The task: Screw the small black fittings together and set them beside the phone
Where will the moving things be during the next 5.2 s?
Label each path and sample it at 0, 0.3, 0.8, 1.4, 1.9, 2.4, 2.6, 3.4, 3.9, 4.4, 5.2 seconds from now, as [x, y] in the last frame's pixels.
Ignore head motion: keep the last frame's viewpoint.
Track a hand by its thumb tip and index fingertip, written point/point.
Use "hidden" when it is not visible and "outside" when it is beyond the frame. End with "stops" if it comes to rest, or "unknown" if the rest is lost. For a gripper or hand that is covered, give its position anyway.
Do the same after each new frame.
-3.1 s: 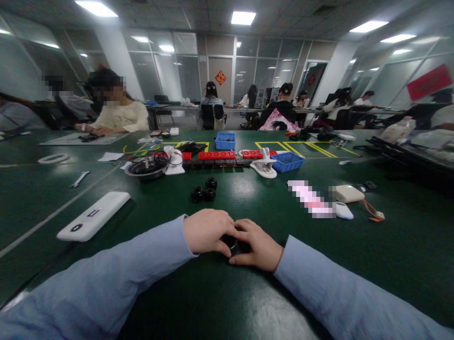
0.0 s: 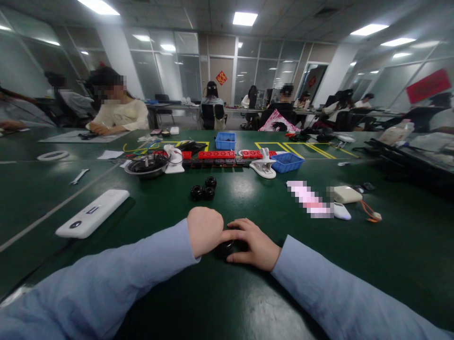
left hand: [243, 228]/[214, 232] [225, 247]/[236, 229] [219, 249]/[239, 244] [222, 251]/[237, 245] [222, 252]/[238, 241] [224, 258]/[232, 237] [228, 260]/[223, 237] [245, 245]/[223, 236] unknown

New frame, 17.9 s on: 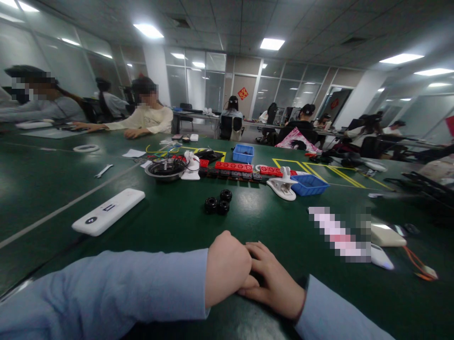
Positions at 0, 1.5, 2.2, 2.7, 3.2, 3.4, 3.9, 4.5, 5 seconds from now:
left hand: [252, 284]/[236, 270] [232, 277]/[256, 268] [236, 280]/[254, 274] [235, 281]/[253, 271] [240, 283]/[250, 270] [240, 283]/[243, 267] [247, 290]/[235, 261] [259, 277]/[233, 257] [238, 274]/[254, 259]

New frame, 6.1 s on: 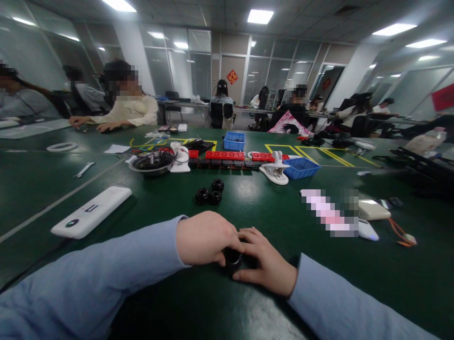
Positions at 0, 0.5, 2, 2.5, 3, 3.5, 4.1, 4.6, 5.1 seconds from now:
left hand: [222, 265]/[241, 257] [224, 267]/[242, 254] [238, 276]/[224, 252] [248, 265]/[224, 251] unknown

